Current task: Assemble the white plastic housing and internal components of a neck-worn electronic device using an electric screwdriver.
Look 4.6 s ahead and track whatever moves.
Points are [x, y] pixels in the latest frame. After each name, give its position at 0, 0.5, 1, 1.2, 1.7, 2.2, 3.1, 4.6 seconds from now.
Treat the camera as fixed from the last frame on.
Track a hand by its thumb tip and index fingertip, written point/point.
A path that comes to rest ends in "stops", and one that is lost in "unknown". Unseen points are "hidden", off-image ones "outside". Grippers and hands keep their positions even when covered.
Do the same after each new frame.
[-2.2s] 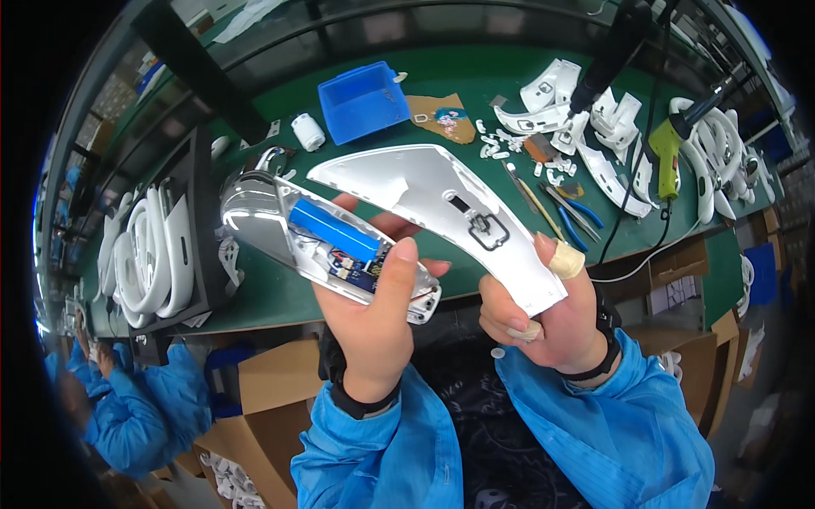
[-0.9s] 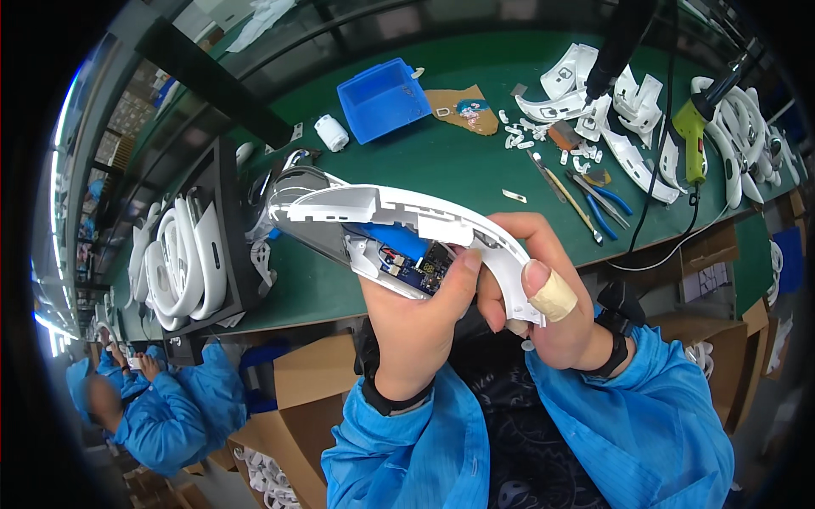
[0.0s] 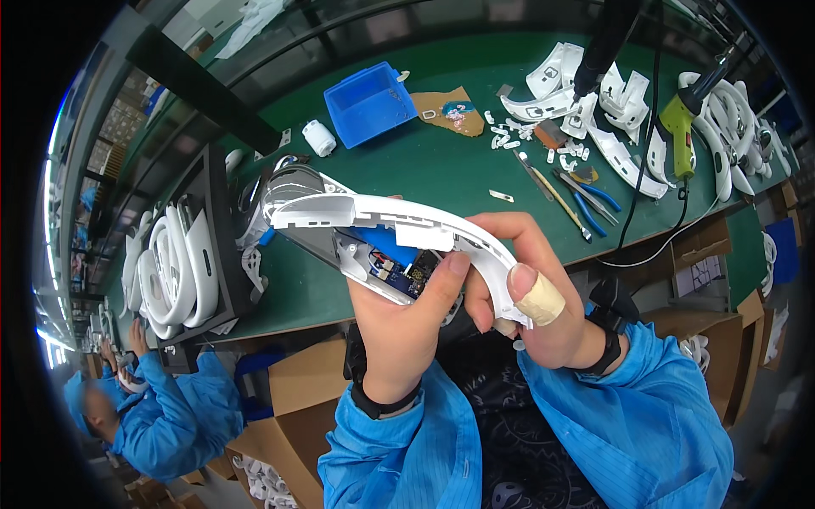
white neck-worn device with blue battery: [369, 252] [363, 249] [319, 256] [317, 243] [316, 243] [313, 245] [323, 247] [318, 270]
curved white slotted cover: [414, 221] [414, 216] [432, 182] [382, 220] [376, 231] [369, 229] [457, 162] [435, 193]
left hand: [458, 258]/[409, 209] [453, 260]/[416, 216] [356, 259]/[328, 209] [344, 258]/[346, 212] [342, 262]/[336, 214] [353, 267]/[340, 209] [286, 250]/[334, 197] [323, 288]/[320, 227]
right hand: [515, 260]/[461, 226] [512, 259]/[463, 219] [475, 276]/[512, 184] [451, 297]/[462, 241] [452, 299]/[453, 254] [455, 298]/[458, 255] [487, 258]/[498, 187] [474, 277]/[467, 223]

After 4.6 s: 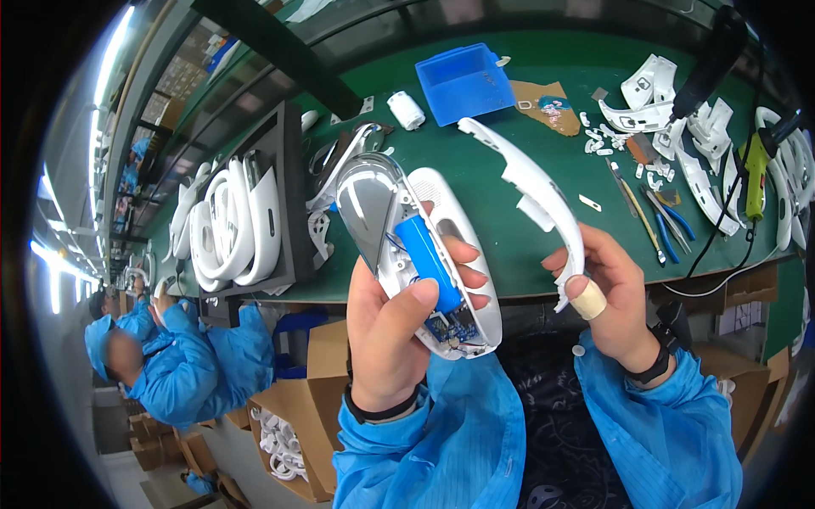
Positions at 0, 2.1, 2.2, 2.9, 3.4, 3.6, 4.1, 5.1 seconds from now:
white neck-worn device with blue battery: [414, 255] [383, 283] [381, 284] [386, 282] [386, 284] [380, 283] [378, 283] [388, 295]
curved white slotted cover: [537, 191] [535, 222] stops
left hand: [425, 277]/[416, 207] [417, 314]/[381, 227] [414, 312]/[377, 224] [402, 314]/[377, 222] [383, 285]/[349, 220] [374, 287]/[341, 220] [377, 289]/[335, 228] [369, 293]/[365, 217]
right hand: [563, 284]/[562, 227] [568, 299]/[560, 249] stops

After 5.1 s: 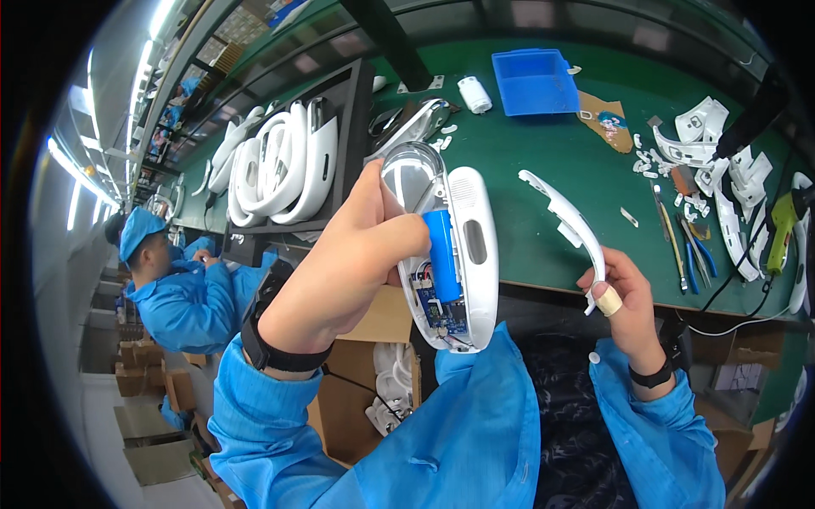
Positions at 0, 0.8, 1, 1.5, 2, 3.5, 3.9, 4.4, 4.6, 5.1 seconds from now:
white neck-worn device with blue battery: [437, 248] [513, 222] [519, 218] [520, 199] [515, 187] [484, 170] [494, 173] [505, 173] [499, 172] [510, 214]
curved white slotted cover: [573, 223] [622, 209] [588, 208] [611, 198] [628, 202] [546, 185] [550, 190] [561, 198] [568, 193] [663, 186]
left hand: [423, 238]/[428, 174] [462, 208]/[522, 147] [462, 194]/[527, 146] [443, 155]/[507, 125] [430, 151]/[495, 122] [460, 193]/[583, 163] [476, 205]/[586, 171] [516, 195]/[570, 154] [528, 199]/[559, 152] [435, 213]/[518, 150]
right hand: [593, 286]/[590, 251] [605, 321]/[623, 251] [581, 328]/[615, 253] [584, 314]/[625, 240] [590, 302]/[628, 231] [566, 290]/[604, 209] [615, 225]/[578, 237] [619, 229]/[574, 244] [590, 253]/[598, 218] [651, 227]/[668, 215]

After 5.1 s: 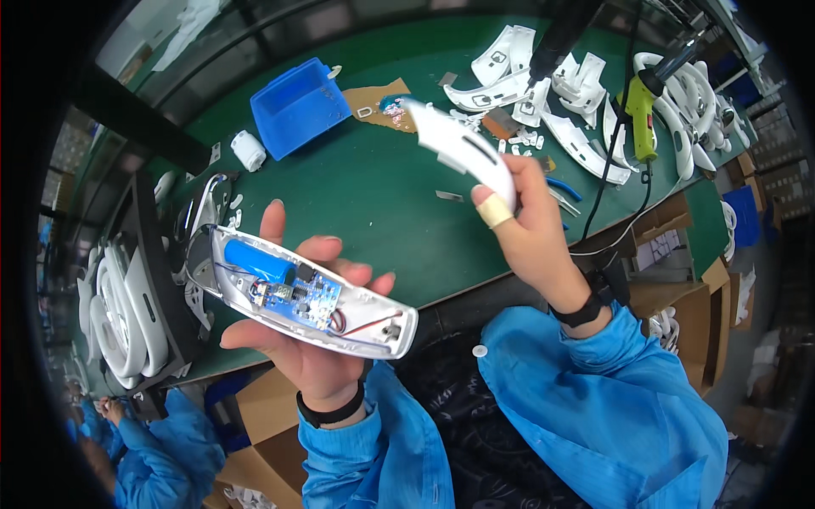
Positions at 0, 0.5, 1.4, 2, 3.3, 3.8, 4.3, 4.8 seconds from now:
white neck-worn device with blue battery: [293, 293] [288, 291] [322, 276] [332, 269] [343, 258] [329, 268] [324, 268] [307, 306]
curved white slotted cover: [465, 149] [437, 194] stops
craft knife with yellowish handle: [494, 181] [488, 173] [466, 281] [412, 317] hidden [422, 342] [420, 342] [451, 350]
left hand: [216, 347]/[277, 210] [243, 367]/[283, 219] [410, 336]/[345, 230] [415, 319]/[380, 263] [433, 336]/[404, 258] [414, 325]/[365, 231] [420, 332]/[359, 235] [423, 333]/[323, 251]
right hand: [474, 197]/[490, 171] [514, 188]/[518, 180] [491, 275]/[480, 259] [484, 327]/[455, 293] [467, 369]/[462, 358] [496, 358]/[490, 356] [475, 340]/[472, 340] [481, 341]/[477, 325]

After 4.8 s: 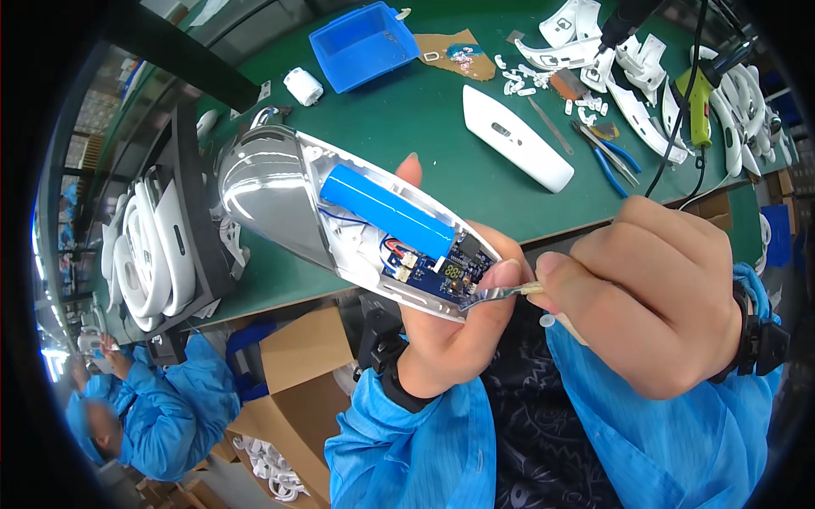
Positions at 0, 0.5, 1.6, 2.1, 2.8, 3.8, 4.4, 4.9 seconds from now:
white neck-worn device with blue battery: [376, 229] [363, 231] [352, 224] [362, 221] [359, 181] [326, 196] [315, 193] [316, 194]
curved white slotted cover: [514, 139] [514, 139] [515, 134] [510, 122] [446, 124] [413, 166] [406, 173] [406, 174]
craft knife with yellowish handle: [532, 290] [598, 133] [571, 150] stops
left hand: [503, 270]/[398, 174] [502, 264]/[389, 169] [306, 299]/[359, 155] [307, 281]/[369, 145] [347, 197]/[372, 113] [438, 260]/[434, 112] [330, 207]/[367, 100] [310, 206]/[369, 99]
right hand: [563, 284]/[572, 259] [613, 149]/[609, 137] [546, 186]/[548, 142] [548, 185]/[559, 130] [514, 246]/[539, 159] [528, 159]/[456, 179] [502, 157]/[480, 215] [505, 157]/[468, 212]

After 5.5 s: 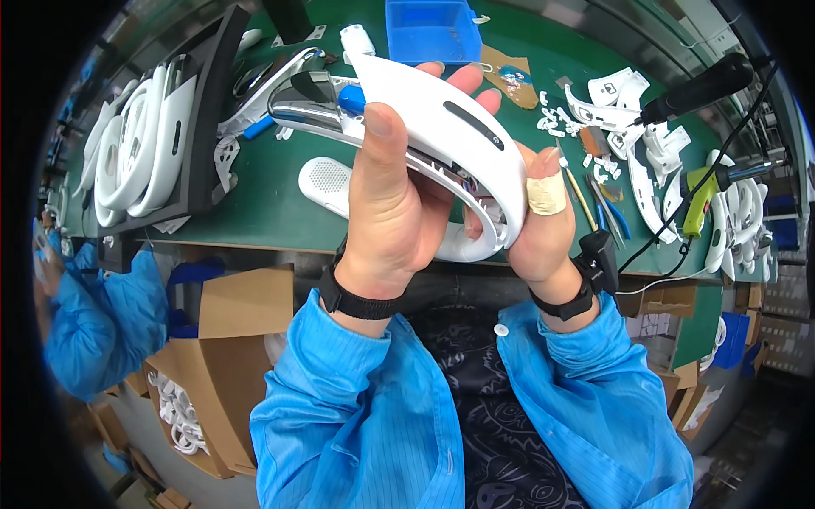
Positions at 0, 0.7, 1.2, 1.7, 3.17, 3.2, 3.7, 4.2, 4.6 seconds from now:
white neck-worn device with blue battery: [354, 125] [345, 134] [346, 129] [354, 132] [351, 149] [351, 149] [362, 144] stops
curved white slotted cover: [448, 131] [439, 131] [437, 128] [438, 138] [438, 160] [438, 161] [446, 163] stops
left hand: [341, 108]/[442, 67] [342, 151]/[430, 67] [347, 165]/[425, 68] [362, 164]/[428, 78] [377, 168]/[433, 108] [376, 168]/[433, 108] [404, 173]/[451, 112] [450, 185]/[435, 104] [448, 183]/[432, 104]
right hand: [552, 141]/[462, 156] [534, 172]/[496, 154] [468, 206]/[499, 131] [526, 157]/[479, 170] [522, 193]/[471, 214] [521, 194]/[472, 212] [534, 193]/[483, 225] [538, 190]/[497, 237] [536, 194]/[495, 233]

